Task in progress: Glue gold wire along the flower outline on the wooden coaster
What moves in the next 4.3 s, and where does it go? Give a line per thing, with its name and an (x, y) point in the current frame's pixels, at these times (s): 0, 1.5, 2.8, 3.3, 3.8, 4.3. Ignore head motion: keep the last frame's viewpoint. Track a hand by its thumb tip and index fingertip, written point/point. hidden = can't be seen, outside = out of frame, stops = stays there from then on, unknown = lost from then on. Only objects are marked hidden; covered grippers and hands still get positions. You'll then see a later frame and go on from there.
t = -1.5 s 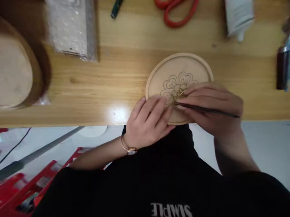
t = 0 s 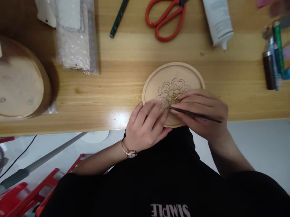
black tweezers: (196, 115) (206, 115) (199, 118) (198, 115) stops
right hand: (174, 111)/(173, 110) (180, 111)/(180, 108) (181, 112)/(178, 111) (179, 112)/(175, 109) stops

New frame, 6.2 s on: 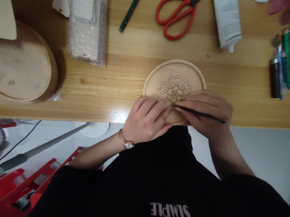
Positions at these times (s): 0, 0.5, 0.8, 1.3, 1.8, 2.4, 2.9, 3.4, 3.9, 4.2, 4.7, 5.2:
black tweezers: (199, 113) (200, 113) (199, 115) (195, 120) (193, 120) (193, 119) (191, 119) (191, 119) (212, 119) (258, 106) (236, 88) (237, 88)
thin gold wire: (177, 101) (176, 101) (175, 102) (173, 104) (174, 104) (175, 104) (174, 104) (176, 105) (181, 106) (181, 106) hidden hidden
left hand: (172, 126)/(172, 109) (172, 126)/(171, 108) (172, 126)/(171, 108) (172, 126)/(172, 108) (171, 125)/(172, 108) (172, 126)/(171, 109) (169, 123)/(172, 107) (174, 126)/(172, 107) (173, 114)/(174, 106) (174, 123)/(175, 108) stops
right hand: (178, 109)/(176, 107) (178, 110)/(177, 108) (178, 109)/(176, 108) (176, 109)/(174, 109) (177, 110)/(176, 108) (177, 110)/(176, 108) (179, 110)/(177, 109) (181, 111)/(177, 109) (192, 110)/(198, 105) (236, 96)/(256, 77) (254, 76)/(236, 69) (214, 38)/(232, 32)

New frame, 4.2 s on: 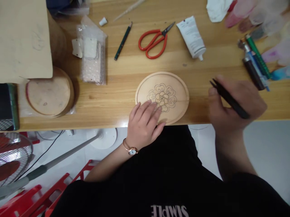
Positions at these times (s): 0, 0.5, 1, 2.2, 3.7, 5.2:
black tweezers: (230, 99) (217, 87) (217, 87) (217, 87) (217, 87) (193, 115)
thin gold wire: (164, 106) hidden hidden (157, 107) (159, 109) (163, 107)
right hand: (209, 93)/(214, 77) (224, 75)/(210, 72) (185, 53)/(198, 46) (164, 106)/(163, 108) (168, 107)/(165, 105) (173, 111)/(168, 102)

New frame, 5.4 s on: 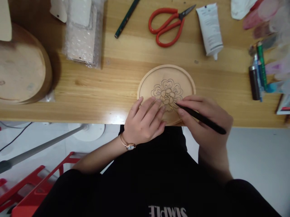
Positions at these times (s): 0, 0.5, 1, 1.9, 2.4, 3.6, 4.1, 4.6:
black tweezers: (201, 118) (189, 117) stops
left hand: (165, 122)/(165, 109) (165, 122)/(166, 109) (165, 122)/(165, 107) (165, 122)/(166, 109) (166, 121)/(165, 107) (165, 123)/(164, 108) (172, 128)/(165, 107) (171, 128)/(168, 107)
right hand: (179, 111)/(177, 104) (174, 113)/(169, 107) (172, 111)/(167, 107) (172, 110)/(166, 107) (173, 111)/(167, 107) (174, 113)/(169, 109) (175, 111)/(169, 109) (174, 110)/(169, 107)

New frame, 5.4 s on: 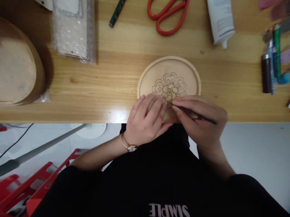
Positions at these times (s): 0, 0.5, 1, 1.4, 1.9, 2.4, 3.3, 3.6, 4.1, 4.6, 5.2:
black tweezers: (193, 113) (195, 111) (194, 112) (201, 114) (189, 118) (188, 119) (184, 122) (185, 121) (200, 123) (192, 119) (193, 120)
thin gold wire: (169, 103) (170, 102) (170, 104) (174, 109) (169, 108) (168, 107) (166, 108) (166, 107) (174, 112) (172, 108) (172, 106)
left hand: (173, 125)/(170, 104) (173, 124)/(169, 105) (170, 123)/(168, 103) (167, 122)/(170, 104) (165, 119)/(167, 104) (162, 106)/(169, 105) (162, 102)/(163, 105) (161, 100)/(162, 103) (158, 103)/(169, 102) (158, 112)/(165, 109) (159, 113)/(167, 108)
right hand: (176, 109)/(172, 104) (175, 105)/(172, 103) (175, 108)/(172, 104) (180, 109)/(179, 104) (173, 111)/(170, 109) (172, 112)/(168, 110) (170, 115)/(164, 112) (170, 114)/(164, 112) (179, 117)/(179, 113) (175, 112)/(173, 108) (176, 114)/(174, 109)

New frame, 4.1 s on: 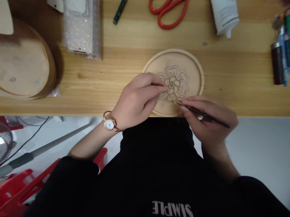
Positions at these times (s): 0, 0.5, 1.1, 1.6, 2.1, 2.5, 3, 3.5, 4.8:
black tweezers: (203, 114) (194, 110) (195, 110) (214, 107) (187, 116) (184, 116) (184, 115) (185, 116) (204, 107)
thin gold wire: (176, 104) (175, 99) (174, 98) (178, 104) (171, 99) (169, 99) (170, 99) (172, 99) (175, 97)
left hand: (160, 94)/(171, 93) (160, 104)/(168, 102) (162, 105)/(169, 100) (162, 105)/(168, 100) (162, 106)/(168, 100) (162, 101)/(168, 99) (163, 105)/(168, 101) (164, 106)/(170, 99) (176, 119)/(171, 98)
right hand: (182, 109)/(182, 104) (178, 104)/(175, 98) (178, 106)/(176, 100) (187, 101)/(190, 94) (178, 107)/(171, 102) (174, 106)/(169, 101) (175, 106)/(169, 102) (176, 107)/(170, 101) (182, 103)/(181, 96)

